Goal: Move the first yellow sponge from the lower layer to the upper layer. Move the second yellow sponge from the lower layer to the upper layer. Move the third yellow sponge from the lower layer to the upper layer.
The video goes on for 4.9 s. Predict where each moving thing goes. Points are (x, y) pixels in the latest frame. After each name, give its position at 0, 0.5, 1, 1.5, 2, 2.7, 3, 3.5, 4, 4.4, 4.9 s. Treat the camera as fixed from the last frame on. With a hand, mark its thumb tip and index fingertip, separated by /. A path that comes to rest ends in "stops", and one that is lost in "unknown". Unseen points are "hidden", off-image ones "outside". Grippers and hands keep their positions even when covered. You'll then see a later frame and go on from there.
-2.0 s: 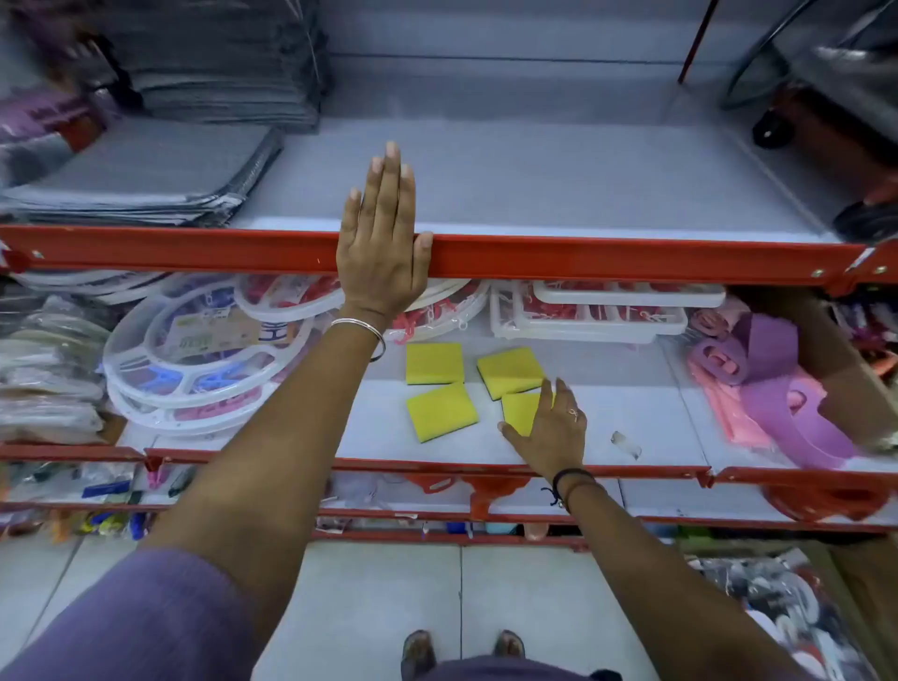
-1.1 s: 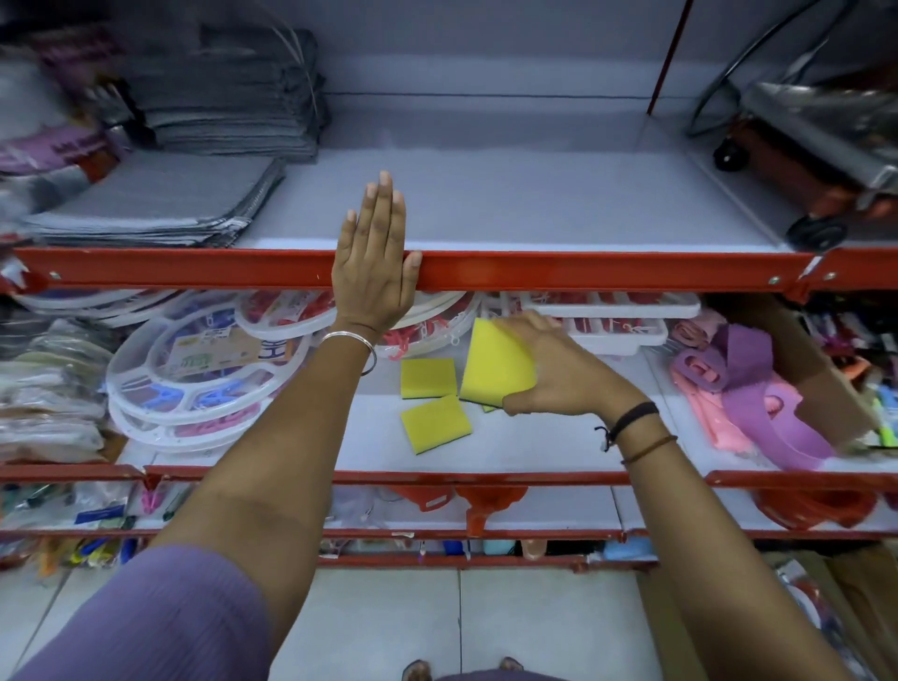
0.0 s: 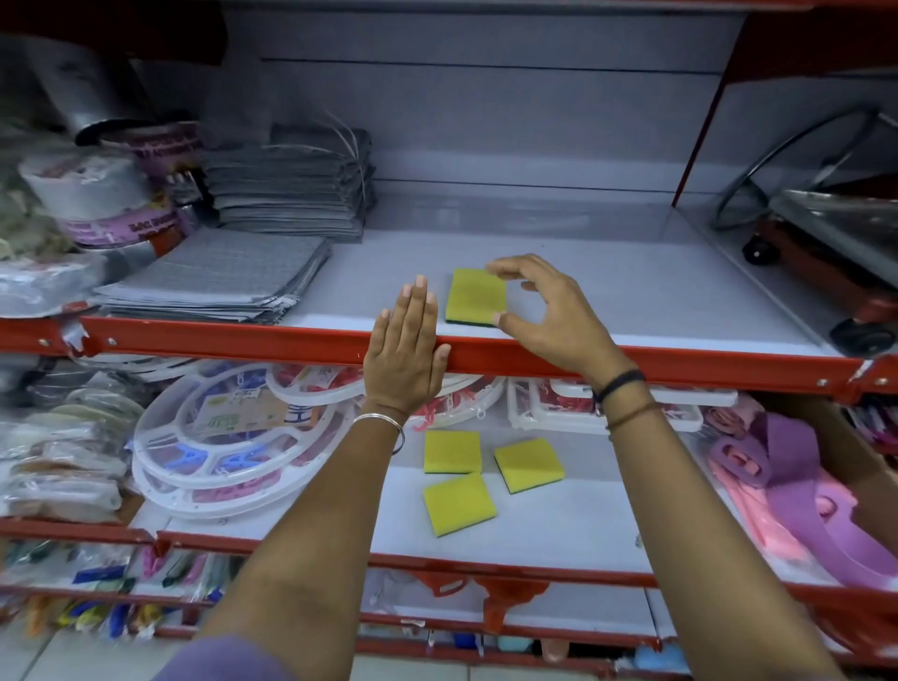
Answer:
yellow sponge: (459, 504) (459, 504) (458, 499) (523, 425) (552, 297) (545, 303) stops
yellow sponge: (528, 465) (528, 465) (528, 465) (528, 465) (528, 465) (528, 465) (526, 462) (517, 464) (555, 460) (636, 295) (623, 308)
right hand: (496, 313)/(489, 270) (454, 499)/(487, 467) (436, 534)/(482, 477) (532, 476)/(501, 382) (554, 323)/(549, 265) (506, 430)/(502, 417) (518, 468)/(540, 450) (501, 489)/(543, 450) (564, 500)/(538, 418) (636, 324)/(628, 255) (606, 312)/(607, 254)

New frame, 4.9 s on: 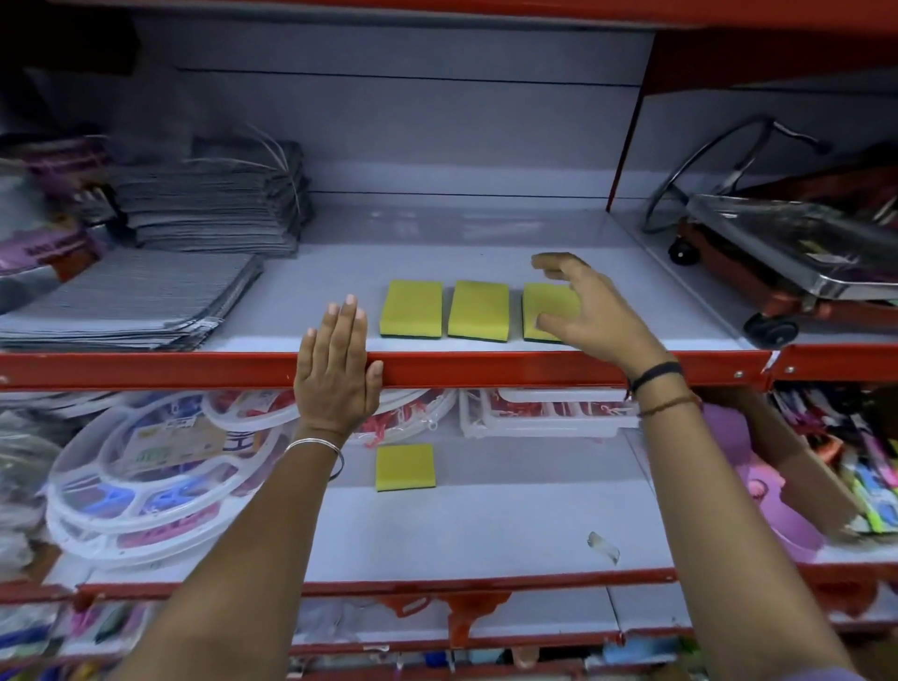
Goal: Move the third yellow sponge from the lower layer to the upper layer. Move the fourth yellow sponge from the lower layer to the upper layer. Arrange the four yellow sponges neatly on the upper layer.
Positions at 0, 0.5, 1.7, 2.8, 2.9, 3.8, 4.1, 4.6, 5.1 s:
yellow sponge: (411, 309) (411, 309) (411, 309) (411, 309) (411, 309) (402, 316) (393, 327) (394, 330) (383, 322)
yellow sponge: (480, 310) (480, 310) (480, 310) (480, 310) (480, 310) (469, 317) (453, 326) stops
yellow sponge: (406, 466) (406, 466) (456, 493) (625, 316) stops
left hand: (375, 352)/(356, 302) (375, 356)/(359, 309) (374, 350)/(353, 303) (372, 348)/(351, 304) (373, 348)/(352, 305) (412, 314)/(409, 288) (400, 328)/(399, 302) (406, 334)/(404, 304) (514, 286)/(516, 279)
right hand: (534, 318)/(533, 261) (422, 492)/(416, 468) (437, 503)/(483, 470) (592, 304)/(650, 303) (591, 302)/(650, 306) (458, 314)/(461, 287) (444, 328)/(446, 300) (436, 339)/(439, 310) (581, 289)/(573, 275)

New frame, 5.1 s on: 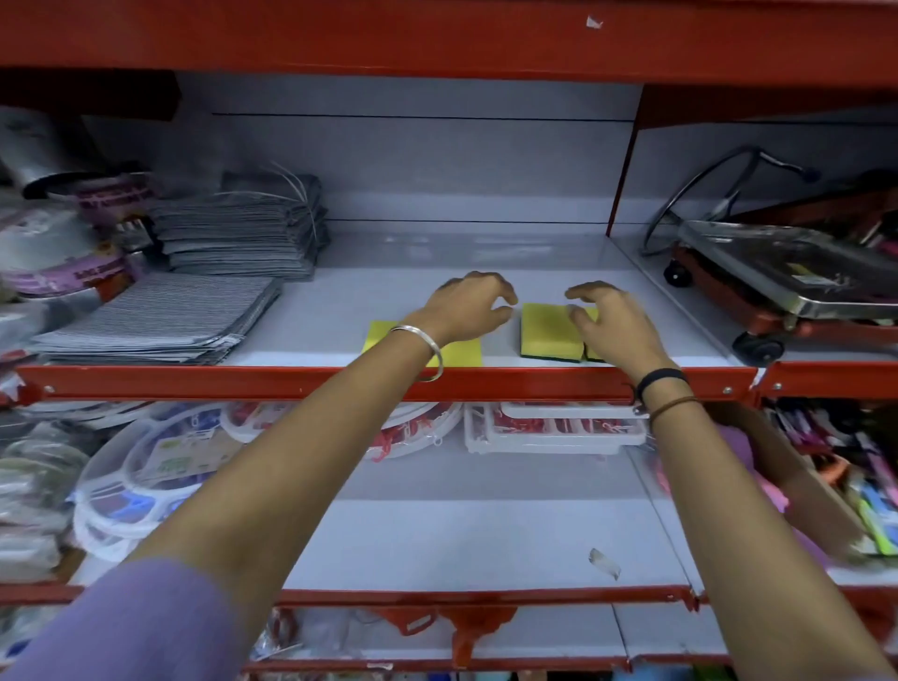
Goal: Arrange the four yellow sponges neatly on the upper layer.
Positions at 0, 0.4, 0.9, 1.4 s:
yellow sponge: (551, 331) (540, 335) (515, 341) (513, 345)
yellow sponge: (600, 334) (598, 336) (578, 344) (577, 349)
left hand: (510, 306)/(513, 299) (524, 330)/(530, 317) (502, 345)/(506, 330) (496, 350)/(505, 335)
right hand: (573, 308)/(566, 296) (614, 338)/(591, 318) (585, 345)/(558, 327) (583, 353)/(557, 334)

